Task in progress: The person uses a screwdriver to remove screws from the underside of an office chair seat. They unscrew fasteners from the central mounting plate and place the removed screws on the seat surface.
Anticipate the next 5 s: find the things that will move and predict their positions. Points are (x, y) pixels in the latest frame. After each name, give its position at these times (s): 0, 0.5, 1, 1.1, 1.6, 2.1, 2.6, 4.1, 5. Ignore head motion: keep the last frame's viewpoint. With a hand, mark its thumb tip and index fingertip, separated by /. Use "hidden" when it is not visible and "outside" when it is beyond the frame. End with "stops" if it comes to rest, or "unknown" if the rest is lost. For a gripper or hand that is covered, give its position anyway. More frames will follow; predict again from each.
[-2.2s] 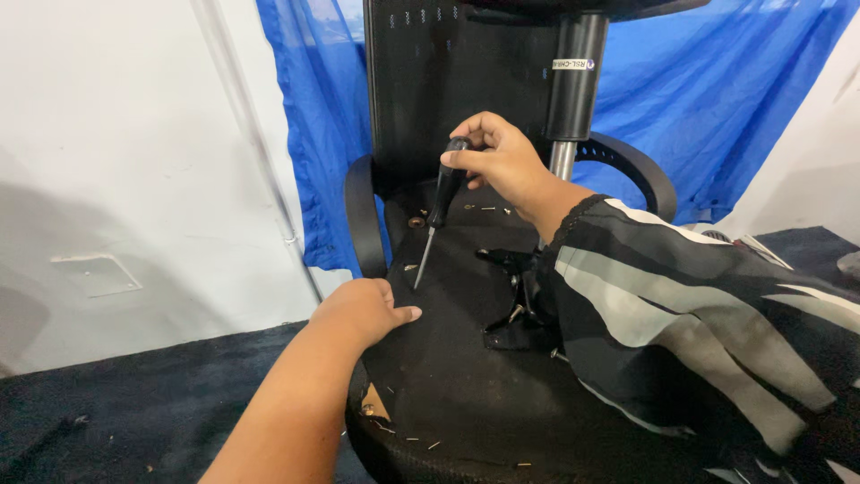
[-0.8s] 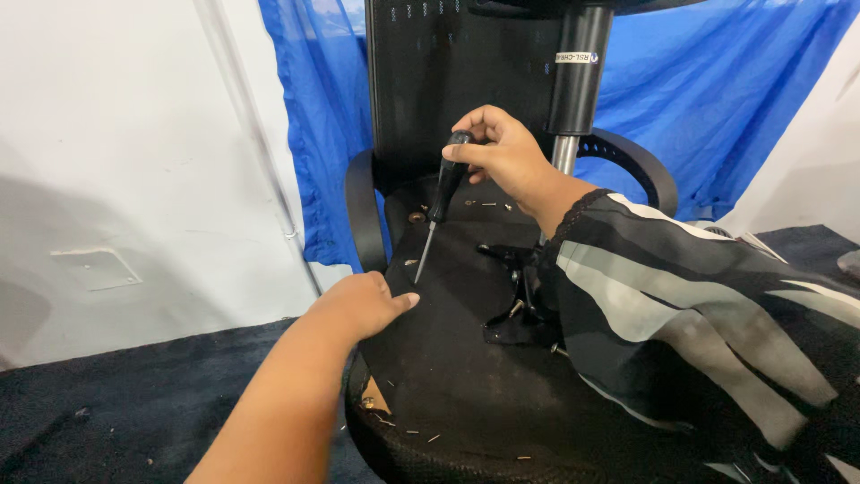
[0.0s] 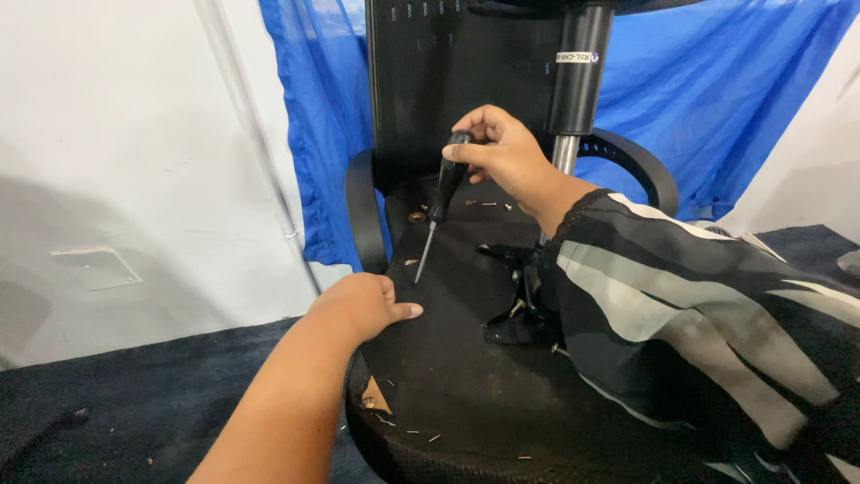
left hand: (417, 313)/(381, 314) (408, 317)/(382, 313) (411, 313)/(381, 310) (410, 312)/(384, 309) (397, 311)/(395, 307) (404, 310)/(388, 308) (410, 314)/(396, 307) (415, 316)/(389, 311) (405, 319)/(389, 312)

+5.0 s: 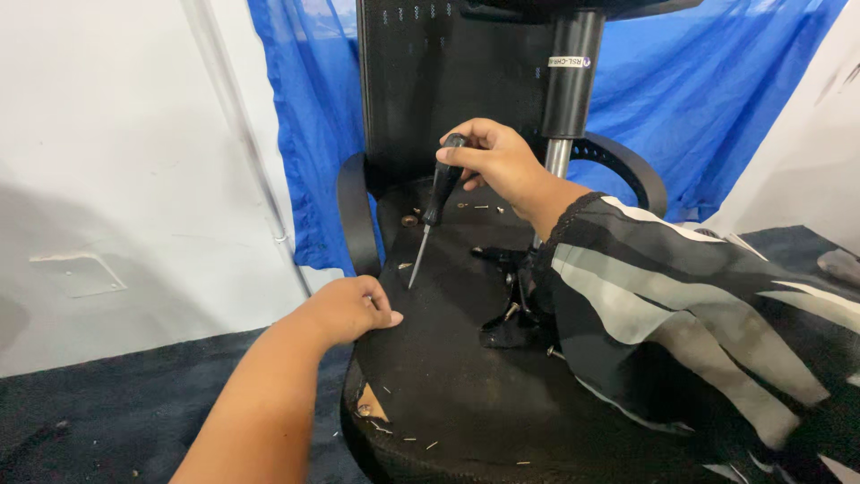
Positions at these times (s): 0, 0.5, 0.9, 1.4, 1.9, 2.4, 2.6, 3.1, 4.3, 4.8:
left hand: (398, 323)/(382, 317) (409, 321)/(378, 320) (399, 318)/(401, 315) (401, 317)/(400, 315) (399, 317)/(402, 315) (399, 317)/(401, 317) (404, 322)/(381, 321) (402, 319)/(390, 319) (406, 318)/(383, 319) (402, 318)/(381, 319)

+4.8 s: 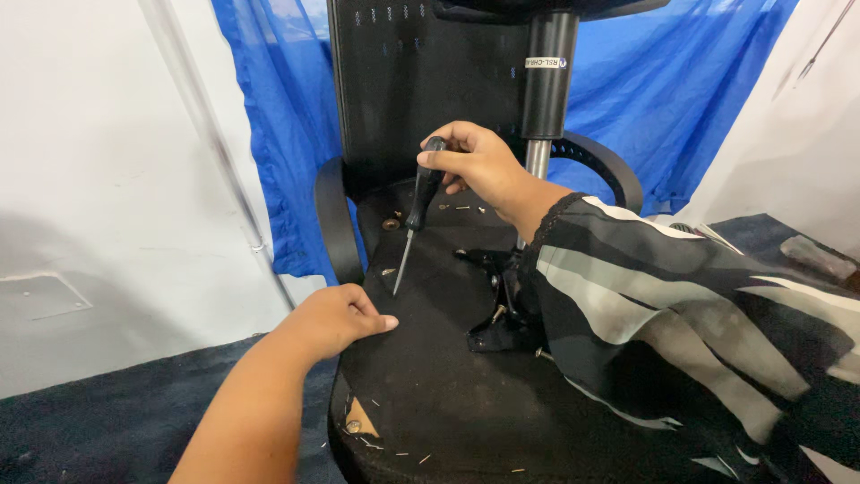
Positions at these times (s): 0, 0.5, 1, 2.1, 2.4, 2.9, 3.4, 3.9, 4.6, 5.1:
left hand: (388, 326)/(366, 328) (395, 325)/(373, 328) (400, 321)/(381, 319) (390, 325)/(380, 324) (390, 325)/(380, 324) (403, 333)/(376, 331) (385, 324)/(385, 325) (390, 325)/(373, 326) stops

